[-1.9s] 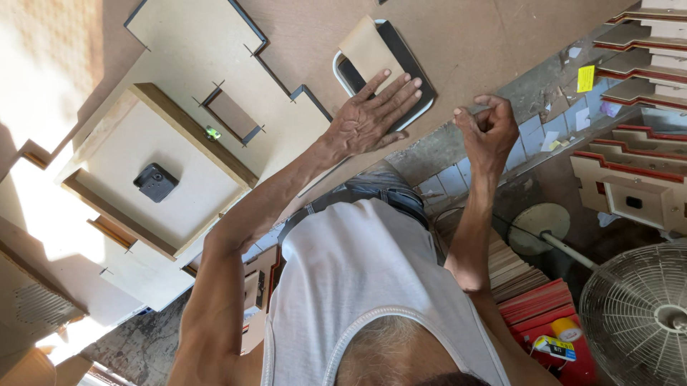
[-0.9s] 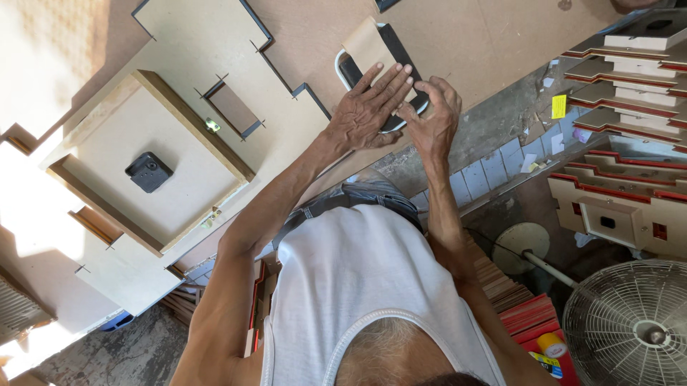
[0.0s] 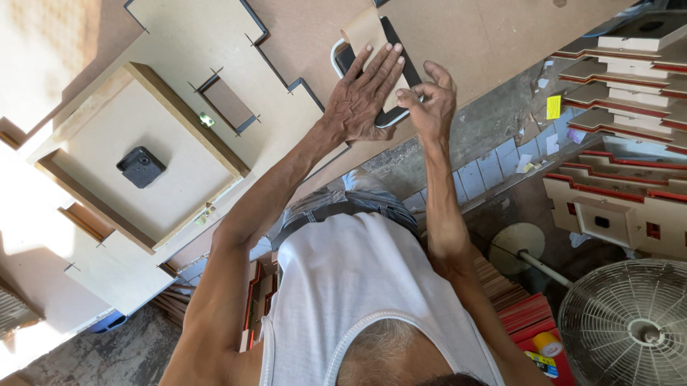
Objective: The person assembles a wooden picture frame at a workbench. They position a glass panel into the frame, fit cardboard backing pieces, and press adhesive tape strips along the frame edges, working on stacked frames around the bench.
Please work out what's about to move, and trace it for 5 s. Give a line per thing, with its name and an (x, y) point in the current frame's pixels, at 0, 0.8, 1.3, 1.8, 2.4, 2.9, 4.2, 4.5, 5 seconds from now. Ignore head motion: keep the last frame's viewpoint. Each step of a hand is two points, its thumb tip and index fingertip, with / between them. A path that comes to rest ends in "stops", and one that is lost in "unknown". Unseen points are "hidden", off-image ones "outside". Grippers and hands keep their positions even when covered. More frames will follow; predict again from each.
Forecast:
brown paper tape strip: (374, 49) (419, 128) (436, 101) (303, 223) (225, 181) stops
left hand: (394, 129)/(401, 60) (402, 130)/(399, 66) (395, 135)/(411, 48) (300, 221)/(298, 214) (186, 209)/(179, 214) (182, 217)/(175, 222) (177, 215)/(171, 221) stops
right hand: (400, 98)/(407, 99) (455, 174)/(458, 171) (477, 150)/(482, 149) (340, 230)/(345, 226) (274, 140)/(281, 132) (279, 140)/(287, 133) (266, 142)/(277, 136) stops

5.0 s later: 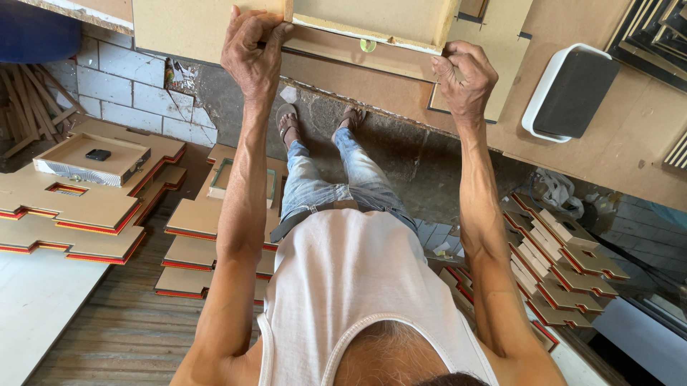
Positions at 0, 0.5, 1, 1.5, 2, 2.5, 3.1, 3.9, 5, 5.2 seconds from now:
left hand: (291, 25)/(279, 20) (288, 23)/(300, 7) (295, 23)/(302, 3) (304, 27)/(309, 2) (294, 29)/(301, 3) (350, 34)/(337, 16) (356, 33)/(342, 14) (326, 23)/outside (335, 78)/(322, 37) (357, 85)/(359, 52)
right hand: (433, 59)/(441, 63) (429, 58)/(445, 36) (416, 56)/(429, 41) (408, 51)/(419, 35) (407, 57)/(414, 44) (371, 37)/(378, 30) (373, 34)/(381, 28) (379, 37)/(385, 30) (404, 111)/(420, 74) (405, 109)/(418, 76)

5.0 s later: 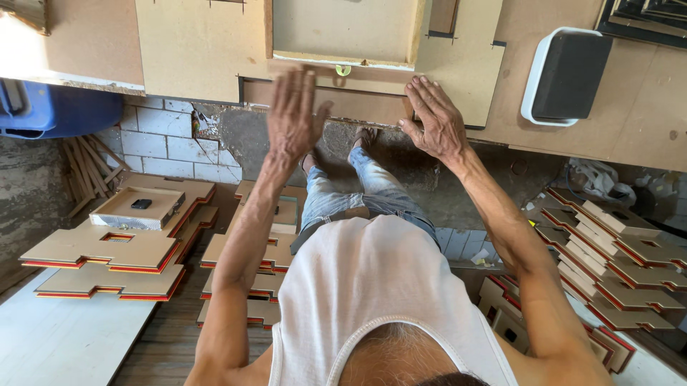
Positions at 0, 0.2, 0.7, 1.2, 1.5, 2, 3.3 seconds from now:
brown paper tape strip: (346, 77) (355, 74) (330, 72) (322, 71) (314, 64) (322, 65) outside
left hand: (331, 103)/(313, 69) (353, 106)/(349, 77) (384, 78)/(390, 58) (402, 64)/(386, 55) (384, 36)/(376, 33) (391, 61)/(390, 57) (320, 54)/(309, 29)
right hand: (401, 122)/(410, 86) (402, 120)/(409, 88) (387, 102)/(390, 87) (425, 82)/(433, 68) (415, 82)/(419, 65) (392, 94)/(396, 66) (418, 89)/(436, 49)

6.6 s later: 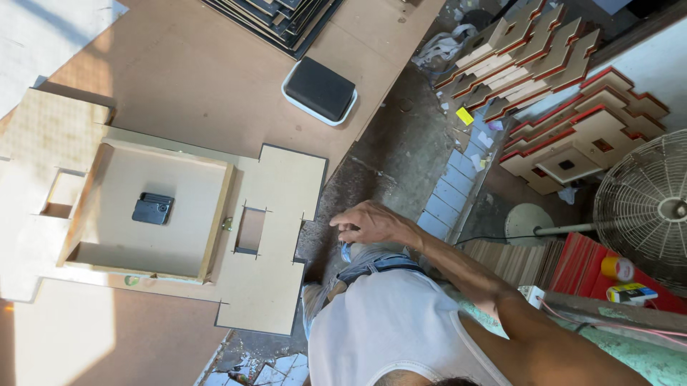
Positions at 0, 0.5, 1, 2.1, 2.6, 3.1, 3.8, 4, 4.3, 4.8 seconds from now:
brown paper tape strip: hidden hidden hidden (357, 161) (354, 135) (310, 102) (318, 104) (307, 106) stops
right hand: (341, 239)/(333, 224) (336, 255)/(329, 241) (321, 269)/(311, 251) (378, 173)/(361, 142) (362, 133)/(347, 130) (323, 110)/(325, 108) (328, 113)/(333, 95) (340, 119)/(344, 98) (368, 117)/(373, 97) (380, 118)/(381, 107)

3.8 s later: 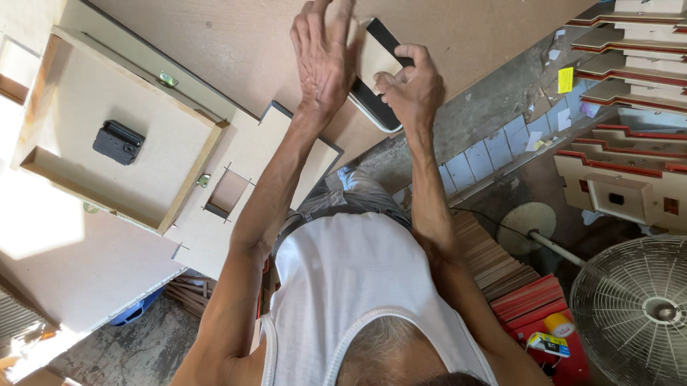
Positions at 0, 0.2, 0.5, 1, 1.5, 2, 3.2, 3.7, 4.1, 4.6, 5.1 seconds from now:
brown paper tape strip: (372, 58) (358, 50) (360, 55) (361, 49) (367, 50) (360, 39) (368, 36) (410, 95) (421, 116) (442, 102) (439, 96)
left hand: (355, 43)/(350, 3) (385, 93)/(401, 66) (407, 141)/(418, 82) (405, 134)/(419, 73) (387, 131)/(382, 41) (399, 124)/(400, 49) (401, 107)/(397, 46) (401, 108)/(402, 48) (398, 106)/(400, 54) (395, 118)/(408, 38) (404, 145)/(433, 66)
right hand: (379, 76)/(400, 52) (393, 88)/(413, 61) (429, 102)/(452, 77) (439, 119)/(451, 101) (394, 89)/(411, 66) (400, 79)/(410, 81) (404, 89)/(409, 88) (445, 143)/(449, 141) (457, 162)/(461, 160) (479, 148)/(482, 144) (477, 141)/(480, 131)

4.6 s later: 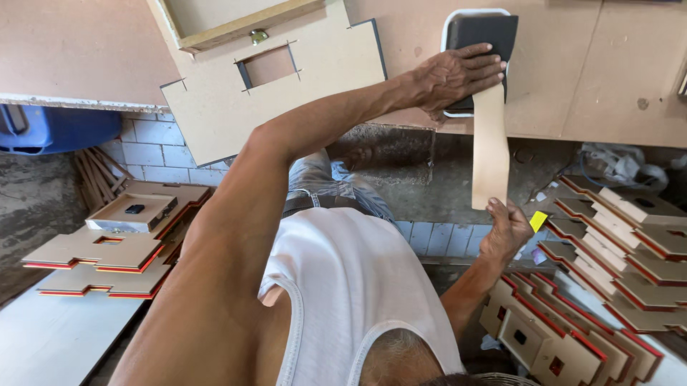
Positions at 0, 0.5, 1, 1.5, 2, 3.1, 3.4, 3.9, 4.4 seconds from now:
brown paper tape strip: (491, 144) (507, 125) (359, 116) (259, 38) (269, 37) (267, 35) (271, 37) (247, 44) (263, 33)
left hand: (442, 132)/(504, 73) (440, 155)/(510, 105) (334, 117)/(337, 110) (203, 57)/(195, 58) (207, 52)/(198, 52) (198, 54)/(192, 57) (203, 55)/(198, 59) (209, 51)/(198, 51) (215, 49)/(181, 31)
right hand: (493, 201)/(496, 200) (522, 174)/(528, 169) (404, 117)/(412, 109) (330, 17)/(339, 15) (336, 11)/(350, 8) (335, 4)/(348, 6) (349, 6)/outside (254, 37)/(241, 12) (307, 18)/outside

